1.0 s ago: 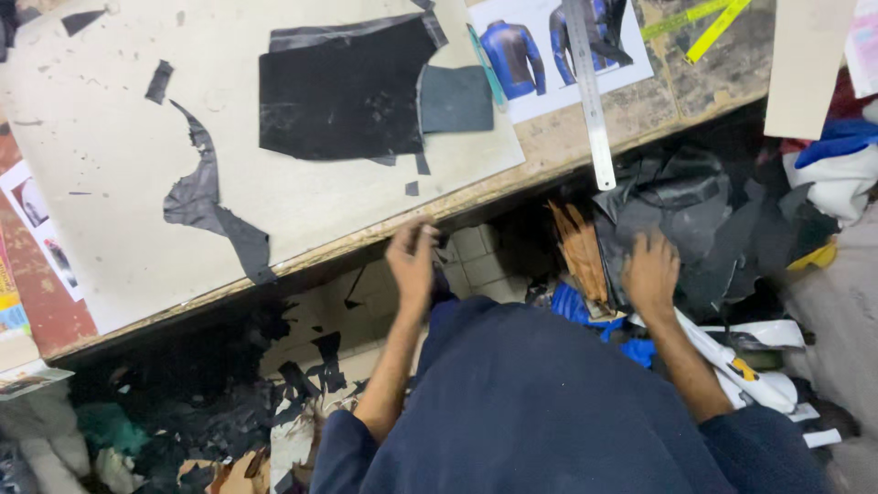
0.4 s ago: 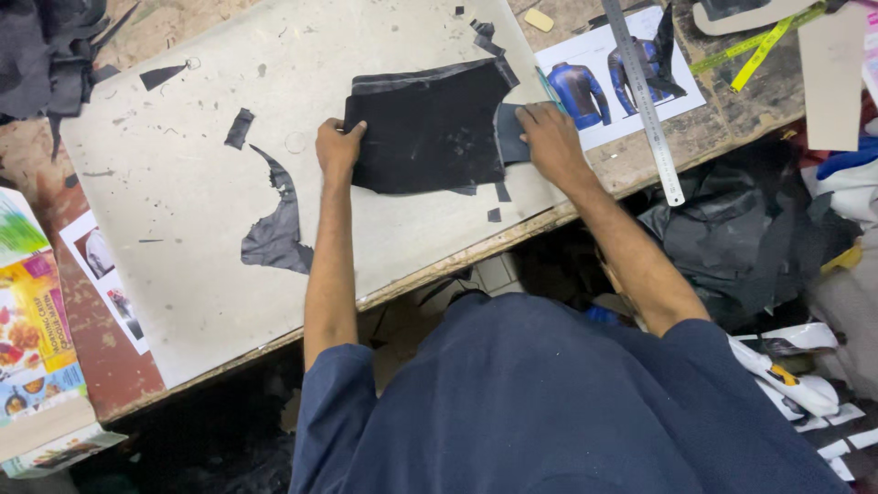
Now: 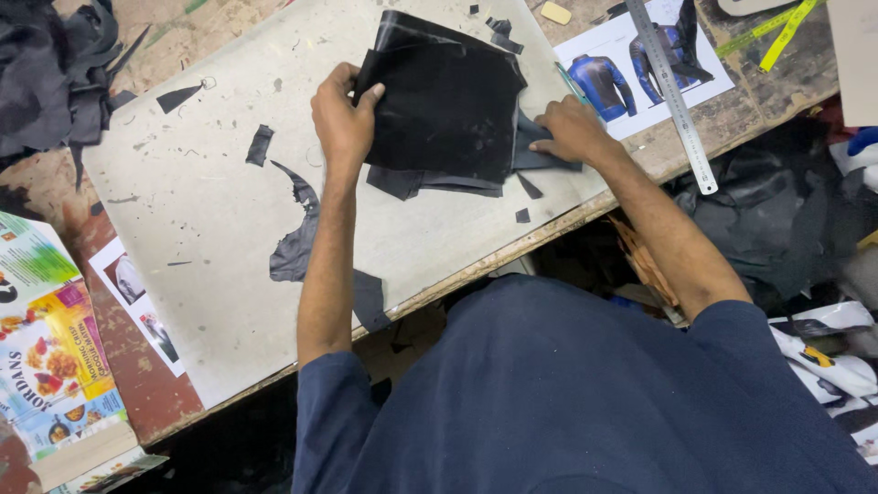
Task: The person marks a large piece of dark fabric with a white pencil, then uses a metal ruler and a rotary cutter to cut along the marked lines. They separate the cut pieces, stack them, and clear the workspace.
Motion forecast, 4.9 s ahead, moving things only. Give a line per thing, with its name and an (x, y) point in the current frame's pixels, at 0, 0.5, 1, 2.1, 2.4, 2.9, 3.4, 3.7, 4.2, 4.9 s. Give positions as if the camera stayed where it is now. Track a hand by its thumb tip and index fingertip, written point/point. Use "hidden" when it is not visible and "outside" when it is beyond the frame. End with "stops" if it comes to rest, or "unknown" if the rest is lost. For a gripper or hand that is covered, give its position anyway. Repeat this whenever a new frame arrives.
stack of black cut fabric panels: (442, 113) (443, 94) (453, 151) (820, 245) (772, 199) (772, 199) (772, 199) (772, 199) hidden hidden
long curved dark fabric scrap: (298, 244) (298, 244) (298, 244) (298, 244) (298, 244) (299, 246) (510, 143) (461, 125) (517, 145) hidden
metal ruler: (672, 89) (672, 89) (672, 89) (672, 89) (672, 89) (703, 62) outside stops
teal cutter knife: (573, 86) (573, 86) (573, 86) (573, 86) (573, 86) (573, 86) (608, 65) (629, 52) (633, 73) (633, 73)
thin triangular fabric scrap: (528, 185) (528, 185) (528, 185) (528, 185) (528, 185) (528, 185) (528, 185) (528, 185) (550, 187) hidden
left hand: (377, 88)/(364, 84) (396, 26)/(391, 10) (405, 141)/(372, 126) outside (643, 210)/(651, 190) (362, 283)/(325, 288) (453, 176)/(451, 163) (473, 191)/(437, 142) (529, 182)/(538, 175) (523, 391)/(493, 393)
right hand: (528, 149)/(535, 123) (567, 115)/(564, 103) (632, 206)/(628, 186) (841, 254)/outside (784, 246)/(813, 231) (709, 143)/(728, 127) (567, 137)/(564, 127) (623, 82)/(611, 61) (509, 71)/(499, 34) (473, 244)/(459, 241)

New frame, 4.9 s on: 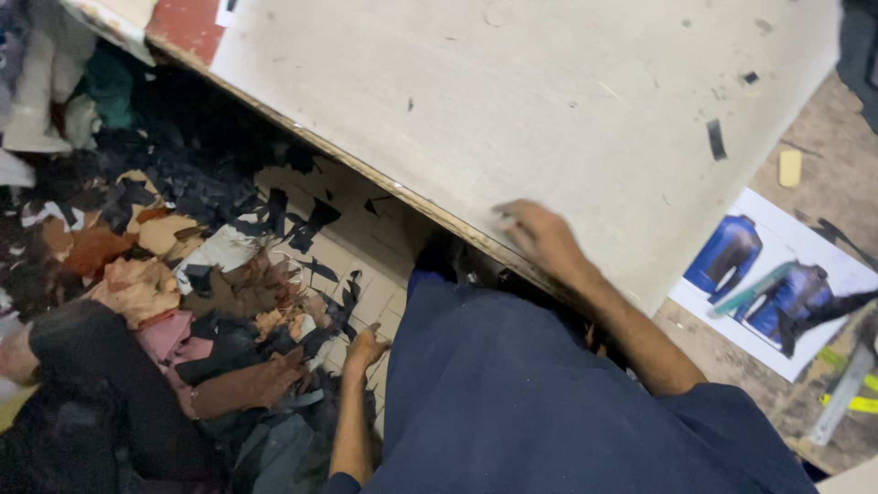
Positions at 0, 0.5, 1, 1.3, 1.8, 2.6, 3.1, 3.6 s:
flattened cereal box cardboard: (117, 19) (117, 19) outside outside outside outside stops
left hand: (398, 339)/(383, 315) (350, 177)/(348, 166) (257, 225)/(258, 218) (263, 225)/(264, 218) (287, 130)/(290, 122) (664, 331)/(688, 326) (772, 455)/(746, 450) outside
right hand: (500, 230)/(496, 215) (383, 171)/(373, 148) outside outside outside outside (684, 260)/(686, 243) (677, 263)/(680, 246)

